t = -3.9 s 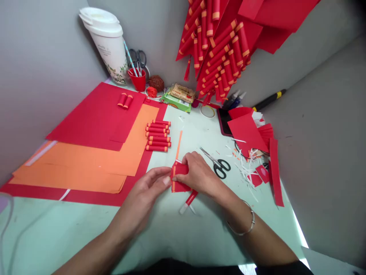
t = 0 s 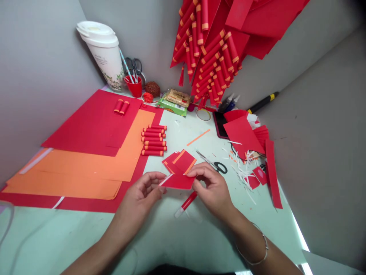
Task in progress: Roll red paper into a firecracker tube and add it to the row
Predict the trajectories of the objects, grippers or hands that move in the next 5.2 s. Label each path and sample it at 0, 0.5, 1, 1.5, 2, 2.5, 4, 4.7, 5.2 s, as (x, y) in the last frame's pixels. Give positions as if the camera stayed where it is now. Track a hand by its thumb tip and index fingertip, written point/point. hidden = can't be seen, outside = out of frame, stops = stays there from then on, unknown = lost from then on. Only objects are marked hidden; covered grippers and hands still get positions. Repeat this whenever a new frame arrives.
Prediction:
red paper piece with orange edges: (178, 181) (176, 182) (168, 179) (167, 178) (177, 186) (189, 208) (183, 200) stops
red marker with white cap: (186, 203) (186, 203) (190, 202) (213, 197) (217, 187) (189, 196) hidden hidden hidden
left hand: (168, 184)/(165, 178) (164, 190)/(171, 186) (156, 184)/(158, 181) (161, 184)/(159, 179) (168, 193)/(170, 186) (182, 211)/(189, 215) (176, 212)/(177, 213) (181, 212)/(180, 208) (180, 210)/(179, 206)
right hand: (191, 179)/(188, 177) (193, 182)/(183, 182) (196, 201)/(192, 200) (213, 201)/(213, 202) (215, 189)/(215, 188) (195, 203)/(185, 191) (191, 215)/(189, 205) stops

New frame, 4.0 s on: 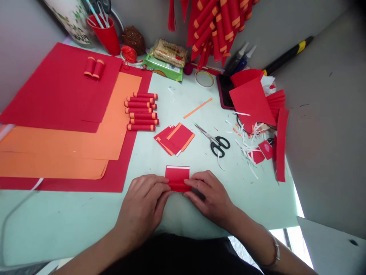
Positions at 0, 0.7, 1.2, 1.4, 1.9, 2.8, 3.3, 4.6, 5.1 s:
left hand: (169, 190)/(170, 191) (174, 190)/(174, 186) (174, 188)/(173, 184) (174, 189)/(174, 184) (175, 188)/(173, 186) (174, 186)/(175, 185) (174, 184)/(175, 187) (170, 180)/(170, 180) (172, 185)/(173, 183)
right hand: (186, 193)/(184, 183) (187, 191)/(183, 184) (187, 190)/(183, 184) (187, 190)/(182, 184) (188, 192)/(183, 183) (188, 187)/(182, 183) (188, 198)/(178, 192) (184, 186)/(180, 187) (184, 186)/(180, 188)

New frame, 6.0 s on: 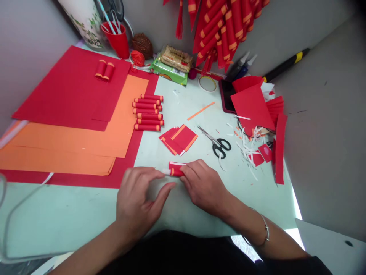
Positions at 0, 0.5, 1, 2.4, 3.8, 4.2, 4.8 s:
red paper piece with orange edges: (177, 170) (168, 166) (163, 167) stops
red marker with white cap: (166, 172) (157, 167) (152, 170) (158, 171) stops
left hand: (170, 182)/(164, 175) (166, 177)/(167, 180) (165, 177)/(164, 185) (163, 176)/(167, 167) (163, 176)/(166, 169) stops
right hand: (184, 177)/(181, 178) (174, 177)/(169, 171) (168, 178)/(163, 172) (171, 185)/(160, 172) (162, 195)/(157, 170) (162, 198)/(158, 171) (161, 201)/(160, 171)

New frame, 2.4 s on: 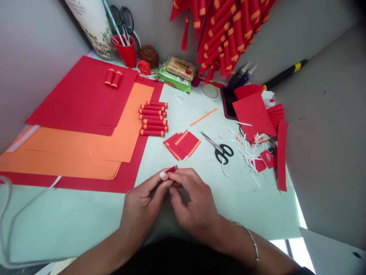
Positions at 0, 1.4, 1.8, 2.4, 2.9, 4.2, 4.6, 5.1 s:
red paper piece with orange edges: (170, 172) (169, 172) (169, 172) (170, 173) (168, 172) (167, 173) (168, 173) (160, 171)
red marker with white cap: (164, 176) (163, 175) (163, 175) (165, 176) (162, 175) (163, 175) (164, 175) (151, 166)
left hand: (169, 181)/(172, 172) (168, 181)/(171, 174) (168, 182)/(170, 175) (168, 182)/(171, 175) (167, 181)/(169, 174) (167, 181)/(168, 174) (167, 180)/(168, 173) (164, 173)/(163, 173)
right hand: (176, 190)/(166, 177) (168, 200)/(163, 175) (168, 202)/(164, 176) (167, 206)/(166, 176) (166, 202)/(163, 174) (165, 217)/(164, 176) (162, 222)/(166, 176) (164, 211)/(169, 179)

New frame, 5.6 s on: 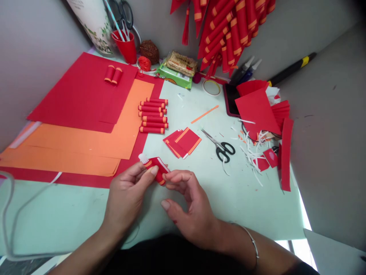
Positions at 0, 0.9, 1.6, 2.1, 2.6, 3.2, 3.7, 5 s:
red paper piece with orange edges: (158, 169) (158, 171) (160, 171) (161, 172) (174, 195) (172, 200) (177, 200) (175, 198)
red marker with white cap: (144, 159) (145, 162) (151, 167) (154, 171) (164, 207) (168, 209) (168, 213) (168, 209)
left hand: (159, 168)/(156, 176) (161, 169)/(159, 175) (167, 175)/(162, 173) (168, 177)/(159, 176) (171, 201)/(179, 194) (175, 201)/(182, 195) (176, 204)/(184, 199) (174, 200)/(183, 195)
right hand: (163, 207)/(170, 183) (164, 208)/(169, 189) (164, 207)/(166, 181) (167, 204)/(170, 179) (176, 206)/(184, 181) (185, 201)/(177, 197) (186, 203)/(184, 200) (186, 200)/(181, 199)

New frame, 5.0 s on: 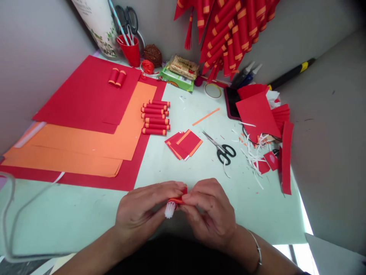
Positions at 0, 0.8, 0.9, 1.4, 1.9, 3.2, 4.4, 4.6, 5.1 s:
red paper piece with orange edges: (177, 199) (165, 177) (166, 175) (175, 168) (172, 167) (174, 173) (180, 177) stops
red marker with white cap: (170, 209) (145, 167) (144, 164) (159, 162) (158, 162) (166, 173) (176, 179) stops
left hand: (177, 201)/(185, 196) (168, 174)/(167, 169) (169, 172)/(168, 168) (181, 171)/(175, 169) (176, 168)/(173, 164) (173, 179)/(180, 168) (178, 183)/(184, 177) stops
right hand: (188, 202)/(184, 200) (176, 195)/(176, 185) (179, 190)/(179, 182) (183, 179)/(184, 176) (182, 183)/(178, 172) (177, 203)/(169, 175) (181, 209)/(177, 180) (181, 207)/(179, 178) (180, 211)/(178, 179)

